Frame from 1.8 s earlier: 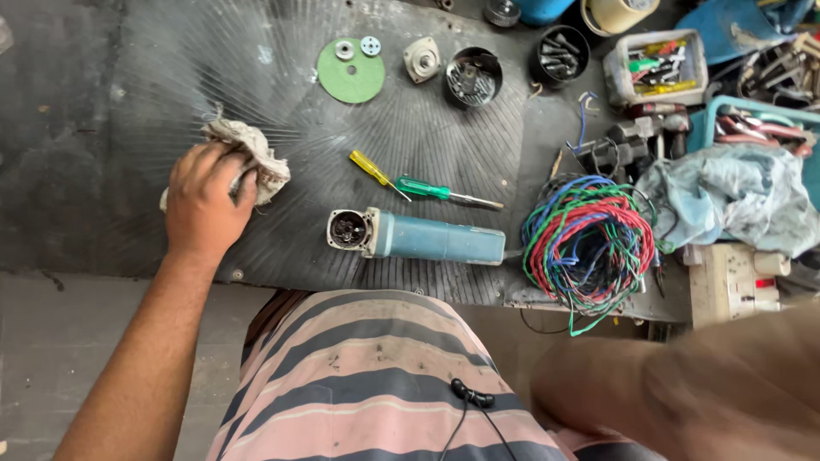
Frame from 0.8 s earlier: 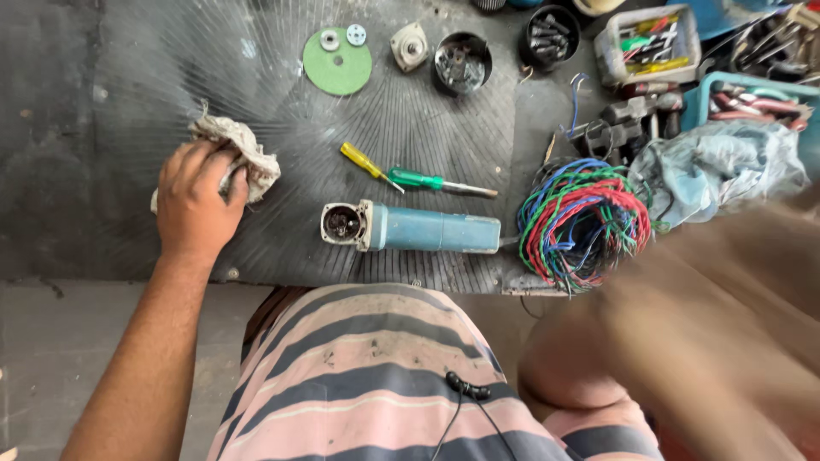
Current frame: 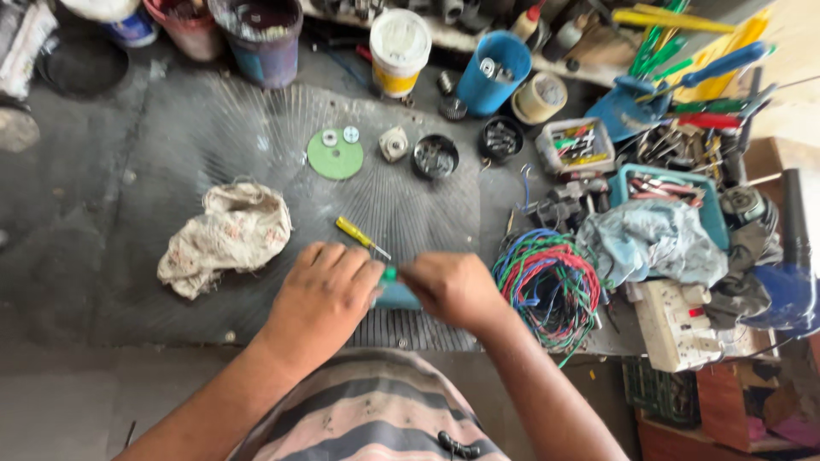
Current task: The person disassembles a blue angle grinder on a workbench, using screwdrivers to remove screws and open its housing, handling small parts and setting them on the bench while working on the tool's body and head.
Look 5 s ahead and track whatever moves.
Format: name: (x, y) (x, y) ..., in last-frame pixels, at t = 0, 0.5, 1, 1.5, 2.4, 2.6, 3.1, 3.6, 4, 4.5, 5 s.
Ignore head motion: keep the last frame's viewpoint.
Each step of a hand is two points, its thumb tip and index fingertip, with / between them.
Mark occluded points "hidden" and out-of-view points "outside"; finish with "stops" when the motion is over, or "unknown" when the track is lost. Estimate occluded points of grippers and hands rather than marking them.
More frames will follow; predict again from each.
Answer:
green screwdriver handle: (387, 273) (344, 318) (217, 324) (200, 375) (234, 377) (253, 373) (276, 332) (268, 285) (274, 285) (273, 283) (267, 268)
steel screwdriver shaft: (419, 263) (375, 317) (366, 297) (333, 350) (317, 366) (325, 367) (332, 319) (320, 275) (324, 275) stops
left hand: (375, 301)/(373, 271) (334, 332)/(341, 301) (233, 340)/(245, 297) (218, 394)/(243, 355) (247, 393)/(244, 367) (269, 381)/(264, 381) (291, 346)/(297, 321) (285, 295)/(291, 274) (291, 293)/(296, 273) (291, 292)/(298, 271) (291, 282)/(304, 262)
right hand: (410, 285)/(409, 276) (384, 318)/(397, 314) (370, 301)/(373, 290) (335, 356)/(345, 331) (327, 363)/(328, 356) (316, 367)/(317, 365) (343, 339)/(379, 319) (346, 297)/(377, 262) (352, 281)/(369, 268) (353, 279)/(368, 269) (369, 285)/(369, 271)

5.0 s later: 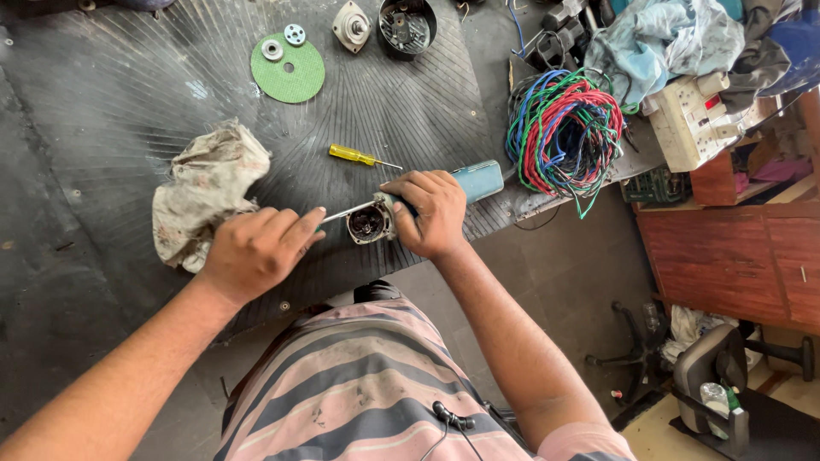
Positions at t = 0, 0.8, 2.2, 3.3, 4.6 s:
left hand: (316, 235)/(319, 211) (318, 228)/(293, 226) stops
right hand: (395, 207)/(388, 192) (397, 208)/(387, 193) (396, 232)/(381, 196) stops

